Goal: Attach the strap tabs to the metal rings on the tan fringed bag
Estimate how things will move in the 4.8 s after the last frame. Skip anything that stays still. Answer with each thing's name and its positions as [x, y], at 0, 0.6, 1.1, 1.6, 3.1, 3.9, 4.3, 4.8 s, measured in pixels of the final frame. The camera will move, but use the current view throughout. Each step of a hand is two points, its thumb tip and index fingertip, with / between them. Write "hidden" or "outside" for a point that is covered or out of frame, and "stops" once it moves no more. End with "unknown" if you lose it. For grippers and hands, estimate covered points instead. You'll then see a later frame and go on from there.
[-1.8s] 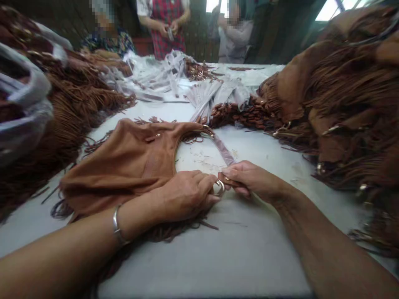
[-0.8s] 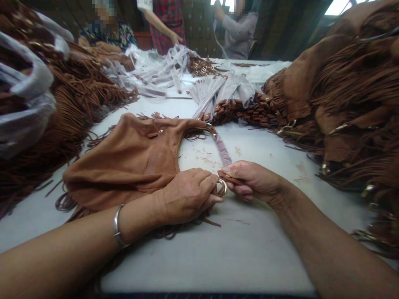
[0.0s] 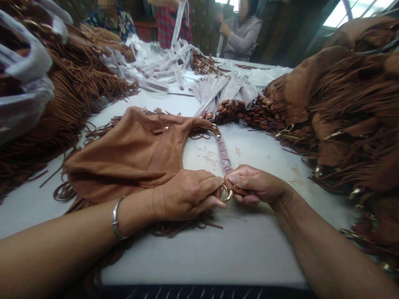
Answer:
plastic-wrapped strap: [224, 153] [227, 154] [225, 162] [227, 161] [230, 158] [224, 155] [225, 156] [228, 150]
left hand: [224, 204]/[219, 198] [224, 201]/[218, 190] [227, 218]/[218, 191] [223, 223]/[213, 197] [220, 207]/[221, 185] [223, 204]/[211, 188] [221, 196]/[210, 182] [218, 187]/[206, 188]
right hand: [229, 179]/[237, 195] [234, 180]/[245, 198] [234, 199]/[242, 215] [231, 209]/[237, 225] [226, 202]/[244, 216] [229, 190]/[236, 203] [223, 189]/[232, 204] [223, 180]/[227, 191]

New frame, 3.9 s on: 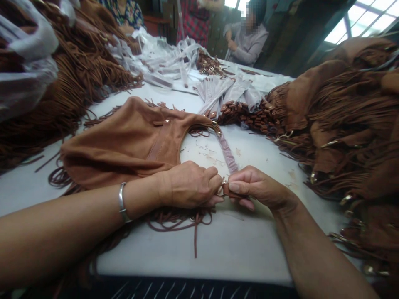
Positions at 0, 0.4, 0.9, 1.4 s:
plastic-wrapped strap: [228, 153] [229, 153] [232, 148] [239, 148]
left hand: [223, 201]/[212, 184] [222, 192]/[210, 179] [219, 184]/[207, 184] [212, 175]/[204, 175]
right hand: [230, 187]/[235, 200] [225, 185]/[233, 201] [226, 177]/[227, 188] [223, 171]/[231, 182]

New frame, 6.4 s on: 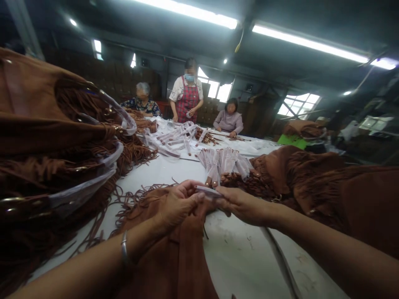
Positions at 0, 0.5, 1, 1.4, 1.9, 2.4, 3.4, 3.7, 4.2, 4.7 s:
tan fringed bag: [165, 245] [165, 245] [165, 245] [165, 245] [165, 245] [155, 254] [145, 289] [148, 292] [151, 278] [155, 268]
plastic-wrapped strap: [262, 228] outside outside outside [254, 273] [256, 256] [267, 284] [255, 268] [256, 264] [267, 242]
left hand: [206, 193]/[202, 185] [266, 249]/[253, 252] [264, 257]/[241, 261] [250, 239]/[235, 255] [236, 224]/[228, 236] [217, 209]/[216, 206] [216, 224]/[222, 208] [214, 227]/[219, 214] [223, 234]/[218, 227] [223, 230]/[226, 216]
right hand: [214, 200]/[215, 204] [253, 252]/[239, 247] [249, 240]/[252, 258] [252, 245]/[252, 265] [231, 242]/[225, 237] [237, 229]/[239, 238] [230, 219]/[234, 228] [224, 216]/[228, 227] [224, 219]/[227, 228] [233, 203]/[234, 221]

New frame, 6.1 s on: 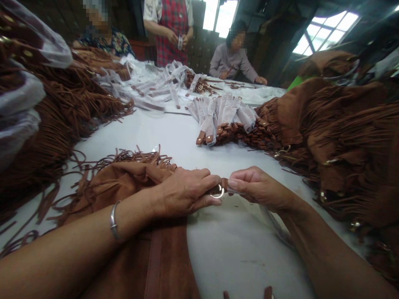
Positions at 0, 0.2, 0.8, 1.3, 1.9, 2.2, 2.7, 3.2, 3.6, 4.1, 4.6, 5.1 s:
tan fringed bag: [137, 237] [137, 240] [139, 234] [138, 236] [136, 233] [136, 230] [136, 242] [133, 243] [133, 246] [136, 244] [134, 251] [134, 249]
plastic-wrapped strap: [273, 220] [274, 222] [273, 228] [273, 224] [273, 226] [278, 223] [274, 217] [287, 223] [279, 218] [290, 229] [290, 249] [283, 248]
left hand: [219, 200]/[216, 189] [221, 197]/[215, 187] [219, 190]/[207, 184] [216, 199]/[208, 190] [215, 190]/[205, 183] [218, 199]/[209, 189] [225, 234]/[213, 216] [223, 230]/[210, 209] [221, 237]/[214, 216] [220, 229]/[221, 205] [220, 236]/[222, 209] [224, 232]/[222, 207]
right hand: [228, 181]/[232, 194] [228, 183]/[231, 197] [227, 182]/[230, 198] [232, 185]/[234, 199] [227, 185]/[228, 200] [234, 189]/[235, 202] [234, 214]/[234, 220] [233, 209]/[234, 221] [236, 221]/[240, 232] [238, 218]/[237, 231] [238, 232]/[242, 247] [231, 212]/[235, 230]

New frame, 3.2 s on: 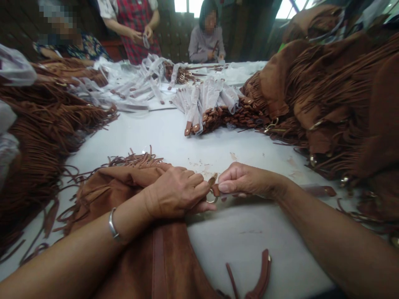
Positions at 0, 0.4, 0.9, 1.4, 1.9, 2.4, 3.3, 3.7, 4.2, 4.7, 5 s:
tan fringed bag: [137, 237] [138, 239] [139, 237] [138, 243] [137, 241] [137, 234] [154, 225] [155, 218] [153, 231] stops
plastic-wrapped strap: [274, 191] [266, 187] [277, 195] [277, 213] [270, 213] [270, 206] [271, 182] [279, 188] [312, 219] [353, 281] [334, 244]
left hand: [215, 209]/[202, 193] [214, 215]/[206, 198] [212, 208]/[210, 187] [211, 214]/[211, 190] [213, 210]/[210, 188] [210, 199]/[207, 177] [221, 163]/[219, 160] [220, 153]/[217, 151] [356, 279]/[312, 281] outside outside/[283, 291]
right hand: [220, 188]/[226, 199] [223, 197]/[230, 207] [223, 194]/[228, 207] [223, 206]/[233, 219] [214, 190]/[224, 206] [213, 188]/[223, 199] [249, 151]/[245, 157] [301, 209]/[292, 192] [289, 206]/[298, 209] [318, 281]/[284, 220] [277, 293]/[255, 262]

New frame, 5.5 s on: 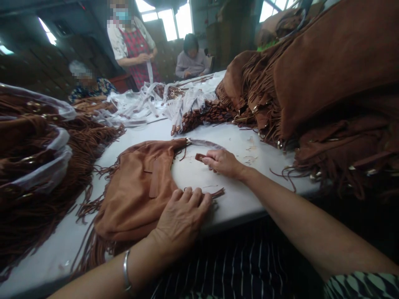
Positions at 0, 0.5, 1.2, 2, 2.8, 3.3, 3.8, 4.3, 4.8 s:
tan fringed bag: [140, 189] [143, 170] [137, 166] [136, 168] stops
plastic-wrapped strap: [215, 147] [201, 143] [181, 137] [177, 143] [174, 145] [175, 145] [181, 143] [187, 145] [191, 149]
left hand: [203, 214]/[210, 199] [191, 175]/[185, 177] [185, 172]/[179, 172] [181, 173]/[174, 172] [183, 176]/[176, 173] [178, 168]/[175, 162] [189, 171]/[177, 171] [185, 172]/[174, 174] [187, 181]/[178, 179]
right hand: [203, 159]/[209, 165] [199, 153]/[205, 162] [176, 152]/[185, 160] [176, 158]/[182, 165] [174, 158]/[181, 168] [176, 155]/[181, 165] [183, 152]/[189, 162] [187, 164]/[200, 173] [191, 179]/[203, 183]

